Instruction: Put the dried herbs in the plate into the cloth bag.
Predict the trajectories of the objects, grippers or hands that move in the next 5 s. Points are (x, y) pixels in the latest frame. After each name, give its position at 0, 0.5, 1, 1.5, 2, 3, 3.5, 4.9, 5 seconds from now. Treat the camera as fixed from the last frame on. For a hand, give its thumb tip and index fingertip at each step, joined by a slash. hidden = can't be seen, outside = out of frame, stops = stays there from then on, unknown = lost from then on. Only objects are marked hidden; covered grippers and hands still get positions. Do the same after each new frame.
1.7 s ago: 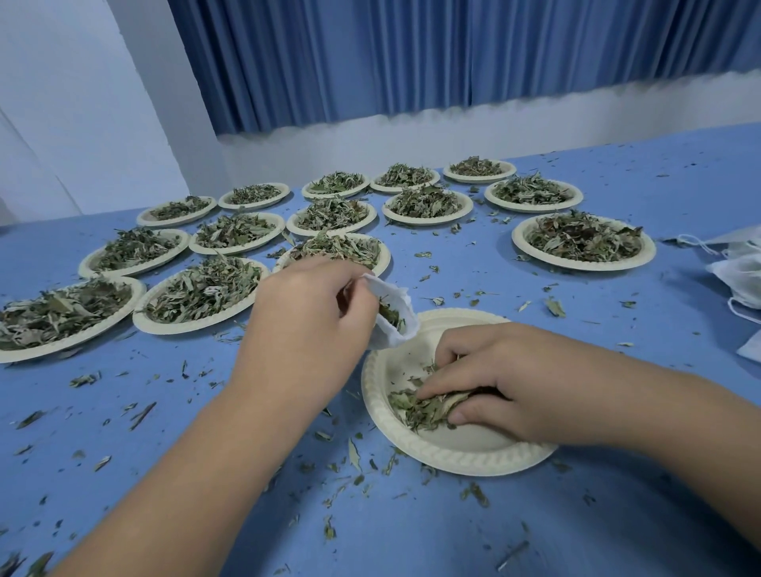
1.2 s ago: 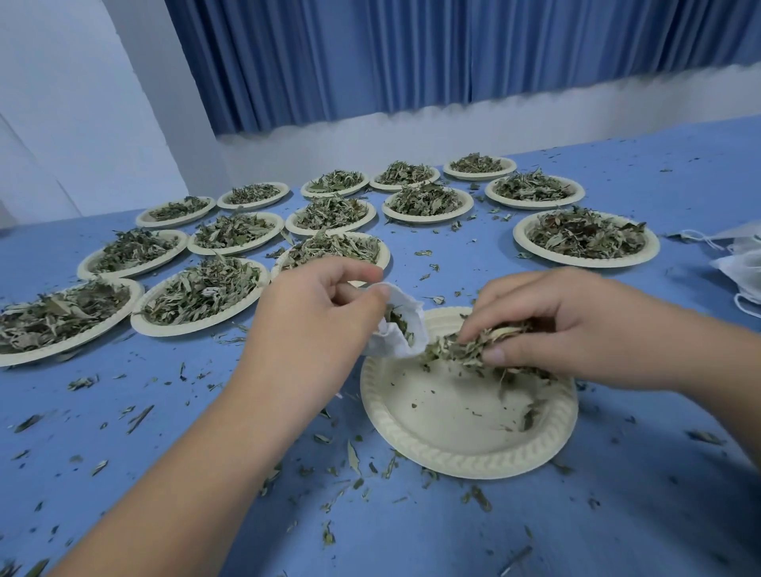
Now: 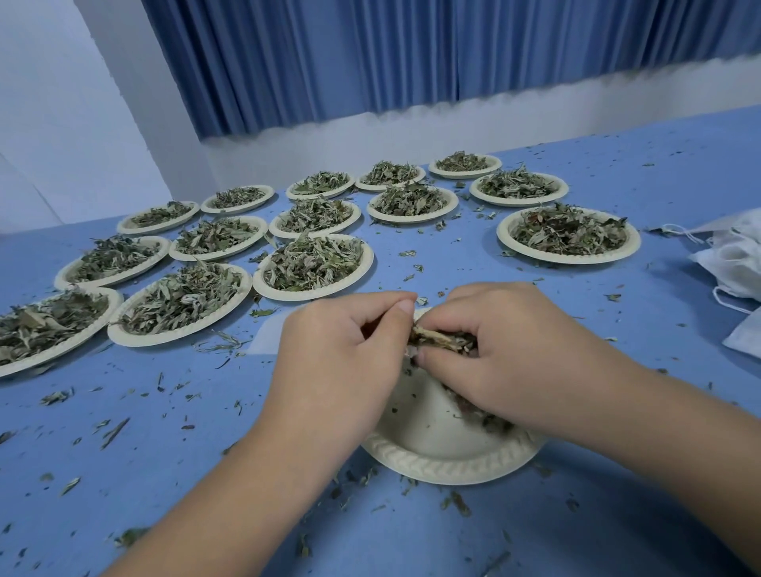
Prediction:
white drawstring cloth bag: (283, 331) (282, 326) (282, 326) (276, 329) (268, 328) (389, 333) (399, 337) (387, 322) (392, 325)
bunch of dried herbs: (449, 345) (446, 338) (440, 368) (448, 378) (435, 373) (441, 361) (453, 385) (441, 401) (441, 401)
left hand: (410, 298)/(422, 311) (412, 295)/(437, 308) (413, 297)/(413, 328) (411, 296)/(436, 305) (397, 287)/(413, 306) (374, 284)/(398, 278) (401, 285)/(423, 294) (376, 283)/(402, 280) (378, 281)/(404, 278)
right hand: (414, 346)/(447, 367) (407, 349)/(420, 316) (406, 334)/(413, 354) (411, 331)/(409, 345) (408, 332)/(399, 322) (409, 340)/(410, 302) (405, 322)/(389, 317) (397, 340)/(388, 325) (407, 320)/(393, 311)

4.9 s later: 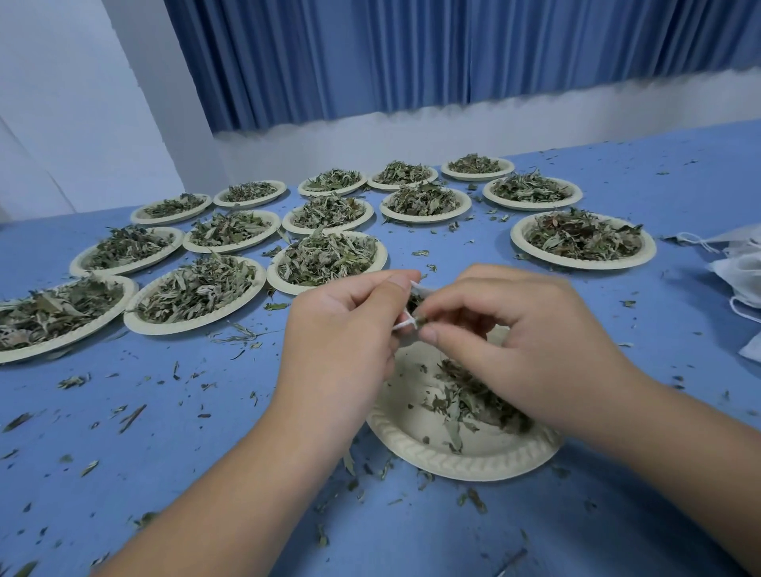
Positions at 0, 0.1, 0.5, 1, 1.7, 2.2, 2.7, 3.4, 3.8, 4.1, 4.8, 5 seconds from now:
white drawstring cloth bag: (408, 319) (414, 321) (403, 313) (417, 314) (396, 315) (380, 303) (373, 300) (389, 308) (414, 330) (417, 337) (412, 331) (420, 338)
bunch of dried herbs: (476, 400) (476, 400) (476, 400) (476, 400) (476, 400) (476, 400) (464, 388) (465, 393) (476, 328) (453, 320) (426, 319) (437, 336)
left hand: (399, 280)/(424, 277) (401, 278)/(427, 276) (392, 277)/(421, 270) (399, 269)/(432, 272) (383, 260)/(421, 278) (353, 249)/(384, 262) (338, 244)/(369, 257) (364, 262)/(386, 275) (408, 284)/(433, 319) (415, 285)/(434, 302) (405, 282)/(436, 304) (416, 283)/(441, 307)
right hand: (418, 336)/(410, 322) (429, 317)/(416, 307) (414, 359)/(384, 318) (422, 340)/(393, 321) (391, 318)/(368, 294) (366, 299)/(361, 291) (420, 436)/(425, 349) (423, 395)/(416, 401) (429, 334)/(416, 320) (414, 343)/(418, 300) (413, 331)/(413, 295) (418, 324)/(417, 318)

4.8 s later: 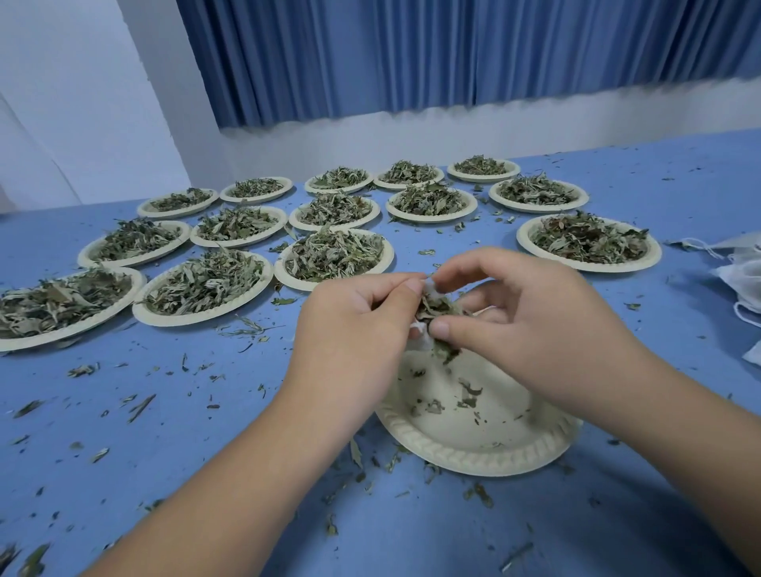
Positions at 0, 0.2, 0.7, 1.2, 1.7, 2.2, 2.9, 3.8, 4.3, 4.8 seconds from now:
white drawstring cloth bag: (422, 327) (430, 335) (426, 331) (409, 299) (410, 300) (412, 299) (429, 324) (411, 298) (396, 301) (383, 294)
bunch of dried herbs: (438, 315) (447, 332) (437, 322) (418, 295) (418, 296) (420, 296) hidden (413, 290) hidden hidden
left hand: (416, 279)/(447, 301) (427, 280)/(451, 304) (425, 279)/(461, 294) (387, 253)/(422, 248) (390, 252)/(428, 256) (390, 255)/(429, 255) (417, 274)/(451, 289) (388, 255)/(415, 249) (379, 253)/(418, 261) (359, 245)/(395, 253)
right hand: (424, 327)/(425, 291) (428, 320)/(428, 315) (430, 307)/(433, 308) (448, 401)/(428, 376) (408, 427)/(403, 378) (403, 408)/(403, 416) (431, 311)/(419, 310) (456, 258)/(448, 240) (386, 293)/(371, 283) (371, 275)/(362, 268)

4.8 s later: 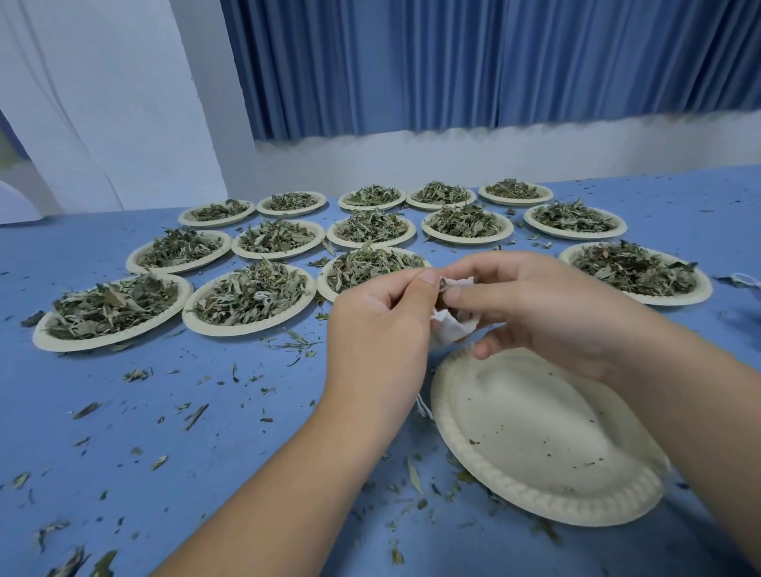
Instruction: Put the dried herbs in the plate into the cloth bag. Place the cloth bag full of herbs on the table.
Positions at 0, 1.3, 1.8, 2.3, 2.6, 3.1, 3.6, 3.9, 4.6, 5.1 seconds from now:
white drawstring cloth bag: (449, 319) (460, 320) (469, 342) (480, 337) (477, 330) (472, 303) (546, 215) (666, 207) outside outside
left hand: (428, 270)/(467, 280) (437, 270)/(485, 282) (464, 288)/(503, 303) (467, 286)/(502, 303) (462, 281)/(499, 297) (444, 251)/(477, 253) (492, 286)/(487, 238) (638, 277)/(615, 222) outside/(753, 213) (703, 212)/(703, 200)
right hand: (436, 300)/(426, 292) (431, 329)/(408, 298) (458, 340)/(449, 326) (461, 339)/(444, 317) (454, 326)/(445, 307) (412, 336)/(420, 302) (529, 230)/(549, 203) (649, 216)/(646, 215) outside outside

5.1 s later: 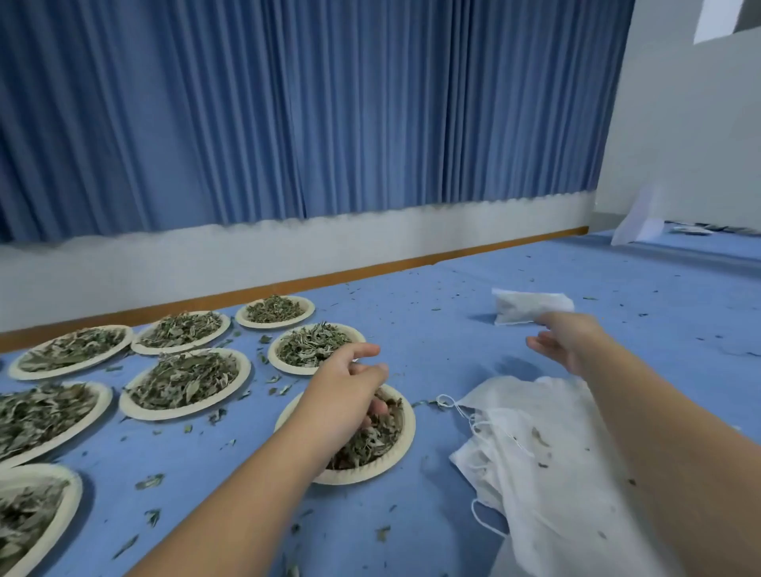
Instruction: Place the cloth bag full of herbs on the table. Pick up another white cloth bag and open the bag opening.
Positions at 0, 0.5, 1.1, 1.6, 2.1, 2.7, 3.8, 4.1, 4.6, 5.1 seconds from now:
beige paper plate: outside outside outside outside (455, 341) (448, 346) stops
white drawstring cloth bag: hidden hidden hidden hidden hidden hidden (604, 507) (604, 507) (580, 479) (610, 417)
left hand: (380, 361)/(382, 345) (324, 419)/(341, 401) outside (97, 563)/(114, 526) (224, 490)/(244, 477) (234, 500)/(256, 486) (248, 523)/(273, 517) stops
right hand: (531, 318)/(537, 319) (479, 360)/(481, 366) outside outside (508, 360)/(509, 356) (494, 340)/(494, 338) (570, 491)/(608, 507) (554, 469)/(582, 487) (539, 474)/(554, 480) (633, 376)/(619, 387)

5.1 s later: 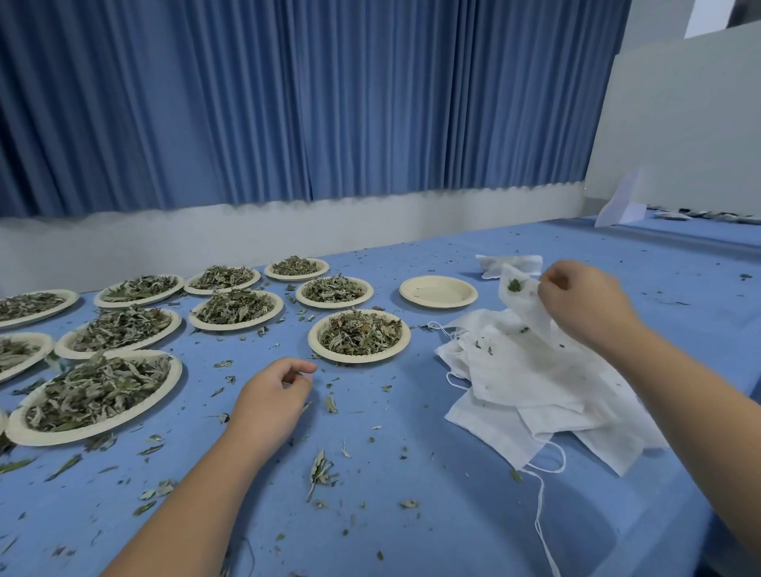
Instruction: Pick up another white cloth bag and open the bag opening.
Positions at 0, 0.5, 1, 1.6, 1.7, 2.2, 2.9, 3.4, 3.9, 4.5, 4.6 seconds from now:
white drawstring cloth bag: (535, 309) (494, 317) (500, 338) (511, 338) (510, 336) (444, 282) (187, 412) (176, 431) (141, 431) (15, 390) (35, 400)
paper plate of dried herbs: (359, 335) (359, 335) (359, 335) (359, 335) (359, 335) (359, 335) (359, 335) (358, 335) (335, 350) (259, 481) (257, 493)
small green leaf: (514, 285) (479, 304) (470, 329) (464, 341) (452, 344) (440, 408) (440, 408) (440, 408) (440, 408) hidden hidden
left hand: (304, 370)/(319, 367) (342, 351)/(357, 343) (502, 344)/(477, 311) (476, 343)/(472, 347) (463, 346)/(459, 353) (402, 325)/(411, 340) (142, 405)/(158, 405) (139, 438)/(159, 427) (104, 422)/(110, 429) outside outside/(1, 390)
right hand: (550, 282)/(543, 291) (518, 294)/(501, 290) (500, 325)/(488, 326) (534, 323)/(519, 325) (539, 311)/(524, 314) (467, 247)/(456, 246) (380, 329)/(377, 340) (403, 344)/(402, 354) (378, 343)/(377, 345) (302, 425)/(302, 430) (304, 427)/(306, 436)

